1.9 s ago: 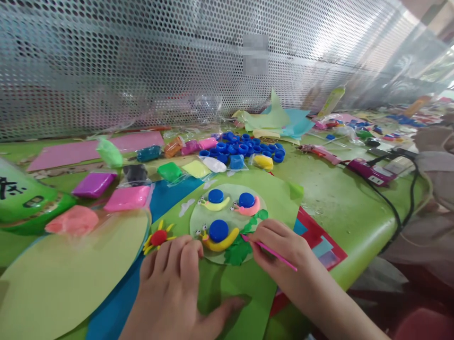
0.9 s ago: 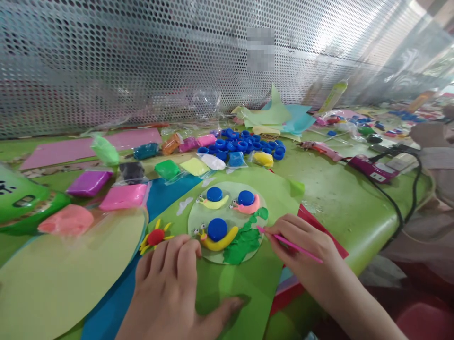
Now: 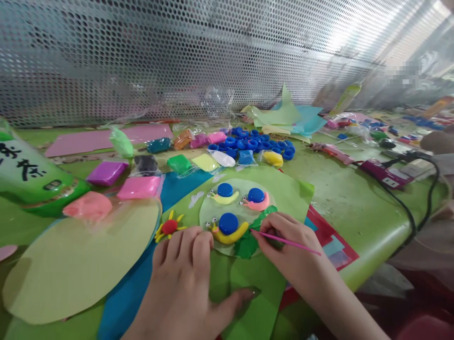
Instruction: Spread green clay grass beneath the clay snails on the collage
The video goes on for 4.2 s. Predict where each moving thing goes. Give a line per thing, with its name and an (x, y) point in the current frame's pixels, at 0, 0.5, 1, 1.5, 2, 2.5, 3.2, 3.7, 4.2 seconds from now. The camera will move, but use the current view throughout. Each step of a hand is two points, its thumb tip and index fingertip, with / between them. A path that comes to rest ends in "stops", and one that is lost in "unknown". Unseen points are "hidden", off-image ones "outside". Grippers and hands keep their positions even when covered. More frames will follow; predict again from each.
pink sculpting stick: (287, 242) (291, 240) (296, 242) (299, 238) (296, 238) (317, 237) (298, 239) (303, 236) (310, 251)
right hand: (260, 231)/(267, 243) (263, 231)/(270, 240) (264, 226)/(277, 240) (261, 224)/(272, 237) (267, 225)/(278, 237) (271, 220)/(285, 236) (268, 223)/(278, 238) (271, 221)/(284, 237) (268, 230)/(285, 247)

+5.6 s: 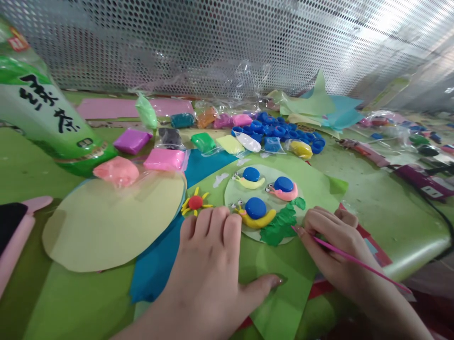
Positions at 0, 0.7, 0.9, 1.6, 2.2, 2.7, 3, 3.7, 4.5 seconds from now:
pink sculpting stick: (350, 259) (351, 265) (353, 262) (358, 253) (355, 247) (354, 239) (353, 235) (382, 217) (372, 223)
left hand: (270, 267)/(239, 231) (269, 272)/(239, 234) (271, 272)/(240, 233) (272, 274)/(239, 234) (270, 274)/(239, 232) (273, 273)/(240, 231) (269, 271)/(239, 231) outside/(315, 270) outside/(300, 244)
right hand: (301, 225)/(321, 246) (295, 233)/(315, 254) (299, 230)/(321, 251) (300, 224)/(321, 242) (302, 220)/(322, 238) (304, 216)/(322, 234) (304, 214)/(322, 230) (338, 204)/(346, 219) (335, 210)/(348, 223)

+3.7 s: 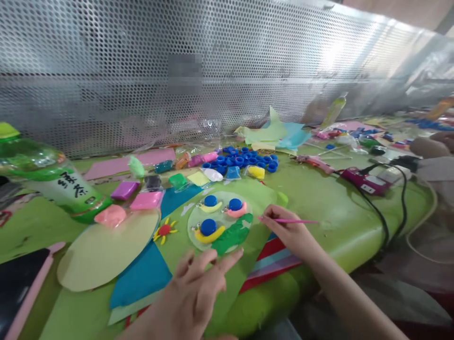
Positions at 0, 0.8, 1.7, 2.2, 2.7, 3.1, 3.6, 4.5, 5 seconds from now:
pink sculpting stick: (289, 221) (300, 224) (307, 222) (308, 223) (308, 223) (308, 224) (308, 224) (299, 226) (263, 201)
left hand: (235, 331)/(234, 267) (255, 339)/(242, 253) (252, 326)/(243, 249) (250, 319)/(239, 249) outside/(238, 258) outside/(232, 260) outside/(231, 260) outside/(244, 269) (189, 204)/(183, 189)
right hand: (261, 216)/(270, 227) (264, 221)/(272, 230) (267, 218)/(277, 229) (268, 219)/(277, 229) (268, 219)/(277, 228) (267, 219)/(276, 229) (267, 219)/(276, 230) (263, 224)/(269, 233) (254, 184)/(242, 186)

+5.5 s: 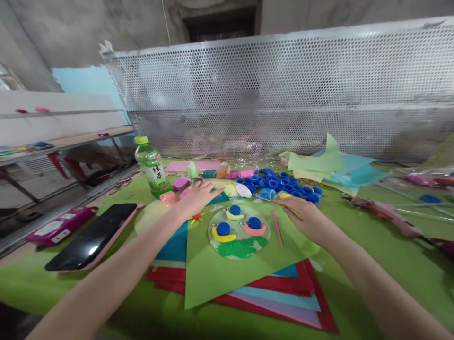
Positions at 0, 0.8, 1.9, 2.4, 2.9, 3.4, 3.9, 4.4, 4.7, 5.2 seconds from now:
bag of green clay: (218, 187) (218, 205) (229, 222) (204, 186) (226, 215) (239, 225) (209, 190) stops
small piece of green clay: hidden hidden hidden hidden hidden hidden (255, 198) (242, 215) (240, 220) (244, 230)
left hand: (216, 203)/(219, 192) (221, 207)/(228, 187) (234, 226)/(244, 203) (210, 188)/(213, 174) (229, 218)/(238, 201) (234, 231)/(240, 217) (212, 196)/(214, 183) (237, 225)/(240, 205) (235, 222)/(239, 219) (234, 230)/(241, 232)
right hand: (286, 208)/(272, 203) (235, 207)/(227, 206) (244, 227)/(242, 227) (249, 206)/(250, 212) (244, 214)/(239, 213) (244, 228)/(241, 226) (254, 202)/(257, 202) (243, 216)/(241, 217) (239, 221)/(237, 222) (253, 230)/(249, 233)

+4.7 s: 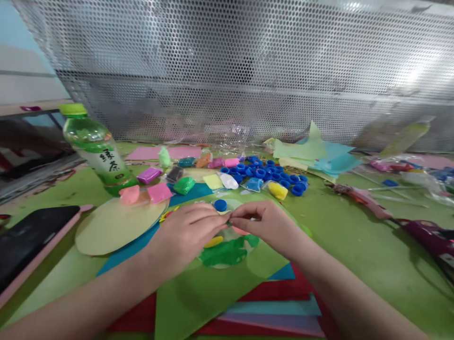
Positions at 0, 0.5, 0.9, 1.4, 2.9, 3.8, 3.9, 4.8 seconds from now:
small piece of green clay: (229, 223) (235, 234) (247, 239) (241, 241) (236, 243) (239, 245) (239, 245) (246, 248)
left hand: (224, 226)/(228, 221) (223, 238)/(231, 239) (230, 243)/(241, 249) (233, 244)/(235, 244) (223, 247)/(225, 248) (226, 238)/(226, 227) (224, 239)/(223, 230) (237, 283)/(243, 218)
right hand: (228, 223)/(225, 225) (245, 233)/(241, 237) (259, 240)/(251, 243) (257, 245)/(251, 253) (266, 263)/(246, 255) (256, 236)/(243, 240) (255, 241)/(235, 236) (264, 265)/(252, 250)

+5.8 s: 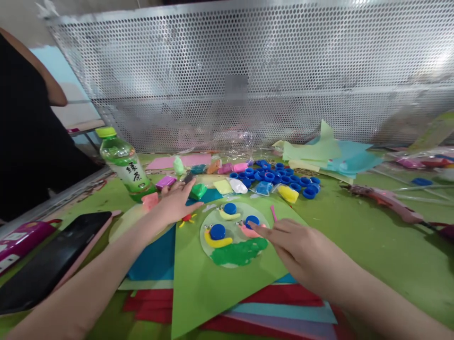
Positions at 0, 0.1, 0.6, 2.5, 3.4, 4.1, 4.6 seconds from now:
bag of green clay: (198, 192) (200, 193) (215, 196) (158, 214) (158, 214) (158, 214) hidden
red and yellow clay sun: (187, 218) (187, 218) hidden (194, 235) (188, 233) (187, 232) (182, 233)
left hand: (200, 200)/(197, 187) (201, 198)/(198, 186) (221, 202)/(221, 182) (188, 232)/(193, 204) (185, 231)/(195, 207) (185, 225)/(193, 207) (181, 224)/(190, 201)
right hand: (282, 245)/(249, 228) (278, 238)/(250, 229) (272, 219)/(254, 207) unknown

